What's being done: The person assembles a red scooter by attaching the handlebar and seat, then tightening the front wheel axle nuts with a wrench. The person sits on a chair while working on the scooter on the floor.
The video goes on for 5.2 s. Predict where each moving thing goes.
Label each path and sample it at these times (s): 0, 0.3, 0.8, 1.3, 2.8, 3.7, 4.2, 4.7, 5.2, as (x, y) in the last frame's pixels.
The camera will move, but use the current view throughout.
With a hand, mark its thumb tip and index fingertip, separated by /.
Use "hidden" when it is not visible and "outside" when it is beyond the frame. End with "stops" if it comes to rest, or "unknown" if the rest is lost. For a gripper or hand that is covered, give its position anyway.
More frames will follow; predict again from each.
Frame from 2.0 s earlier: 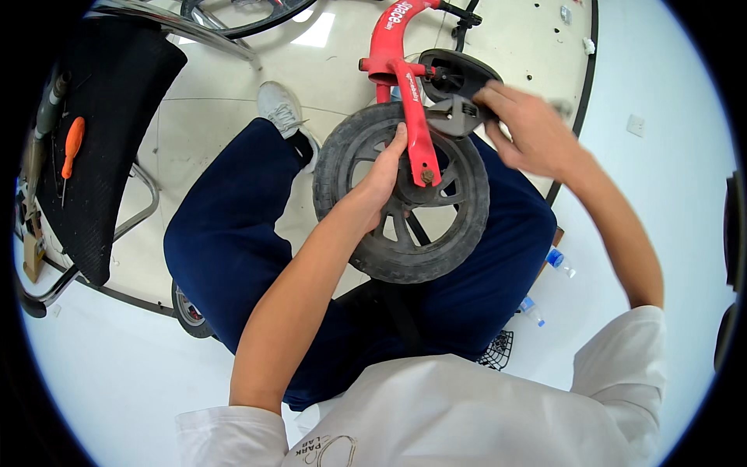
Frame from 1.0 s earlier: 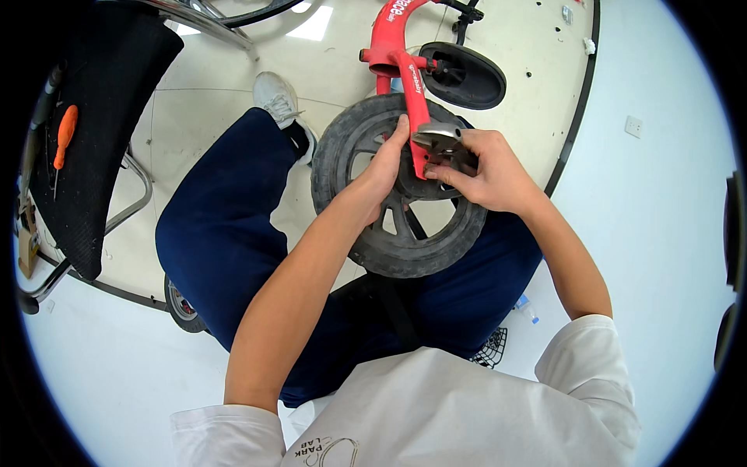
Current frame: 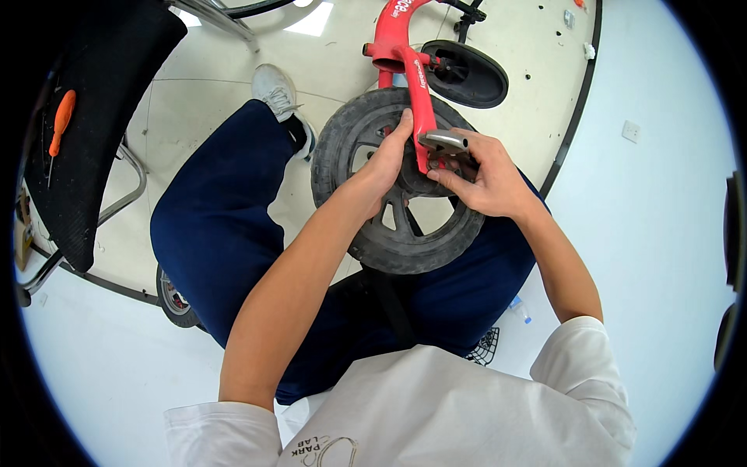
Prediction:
adjustable wrench: (445, 144) (448, 156) (457, 143) (465, 155) (445, 169) (440, 167) (456, 153) (445, 152) (443, 163)
left hand: (409, 104)/(438, 153) (410, 102)/(432, 152) (410, 103)/(435, 152) (408, 105)/(433, 153) (412, 103)/(431, 161) (408, 104)/(430, 155) (409, 107)/(431, 152) (410, 106)/(433, 148) (411, 107)/(423, 139)
right hand: (437, 175)/(436, 155) (428, 172)/(443, 167) (432, 171)/(442, 163) (453, 173)/(466, 151) (462, 178)/(445, 161) (450, 178)/(447, 165) (442, 167)/(441, 154) (438, 166)/(444, 157) (446, 177)/(445, 164)

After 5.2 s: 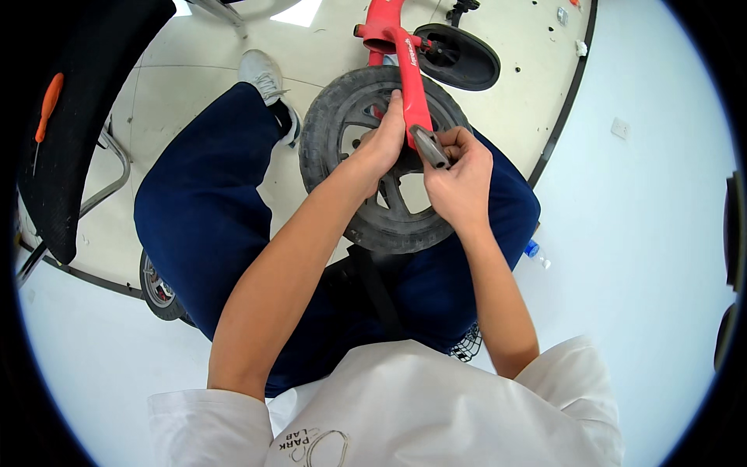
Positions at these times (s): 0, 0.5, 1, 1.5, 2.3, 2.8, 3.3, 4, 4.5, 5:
red scooter with black wheel: (411, 100) (414, 96) (415, 100) (393, 101) (318, 81) outside (670, 103) outside outside outside
adjustable wrench: (430, 148) (454, 124) (478, 118) (436, 80) (391, 35) outside (550, 52) (586, 19) (582, 1) (573, 13)
left hand: (399, 92)/(409, 125) (401, 92)/(419, 125) (411, 102)/(422, 126) (405, 119)/(394, 135) (224, 157)/(201, 139) unknown
right hand: (433, 162)/(432, 149) (427, 143)/(433, 135) (437, 123)/(448, 122) (393, 67)/(415, 79) outside/(356, 12) outside (566, 22)/(537, 22) outside outside outside/(522, 6)

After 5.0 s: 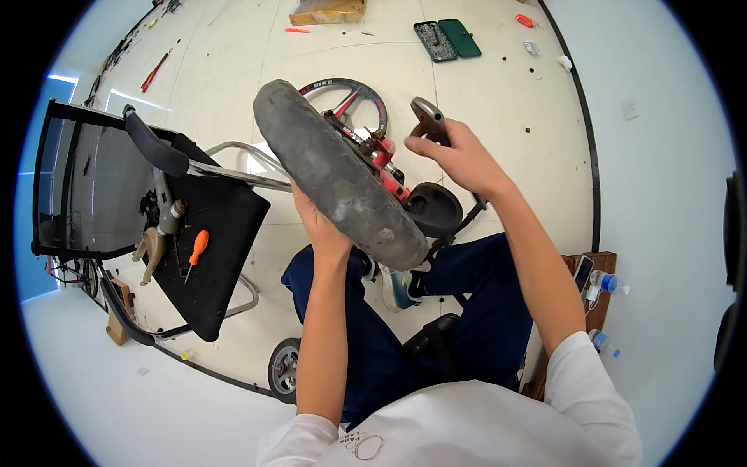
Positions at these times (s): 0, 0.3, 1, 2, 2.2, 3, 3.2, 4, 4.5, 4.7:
red scooter with black wheel: (362, 181) (349, 189) (342, 192) (363, 171) (366, 168) (356, 185) (352, 186) hidden hidden hidden
adjustable wrench: (431, 123) (402, 141) (378, 155) (416, 175) (398, 158) (338, 99) (339, 106) (368, 142) (389, 160) (396, 163)
left hand: (335, 179)/(324, 161) (332, 195)/(325, 176) (337, 198)/(326, 179) (322, 171)/(322, 154) (327, 167)/(326, 151) (344, 184)/(321, 156) (344, 197)/(331, 173) unknown
right hand: (404, 139)/(410, 145) (411, 166)/(399, 158) (393, 187)/(391, 162) (388, 174)/(373, 138) (368, 140)/(371, 161) (300, 87)/(324, 106) (303, 91)/(323, 108) (344, 122)/(350, 124) (408, 155)/(406, 161) (428, 174)/(425, 178)

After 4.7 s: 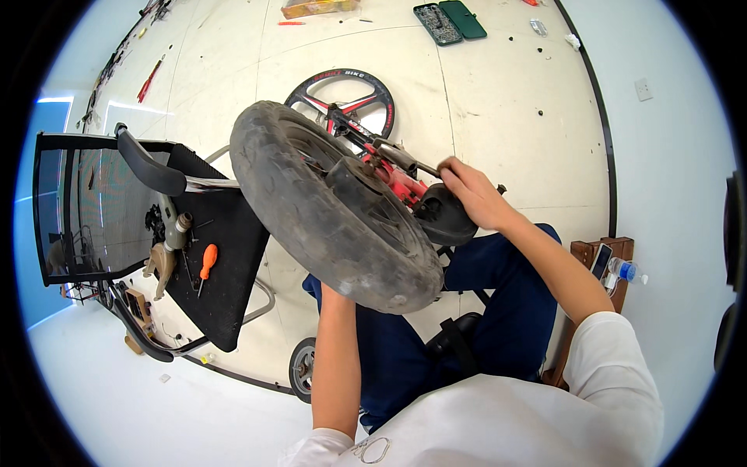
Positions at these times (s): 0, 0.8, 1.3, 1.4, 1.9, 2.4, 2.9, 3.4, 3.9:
adjustable wrench: (409, 161) (425, 199) (352, 100) (369, 111) (409, 154) (435, 185) (341, 95) (382, 114) (416, 153)
right hand: (445, 172)/(440, 175) (453, 259)/(447, 235) (257, 50)/(285, 57) (296, 62)/(313, 73) (419, 143)/(428, 159) (482, 249)/(480, 238) (298, 116)/(347, 103) (329, 65)/(347, 78) (437, 153)/(448, 176)

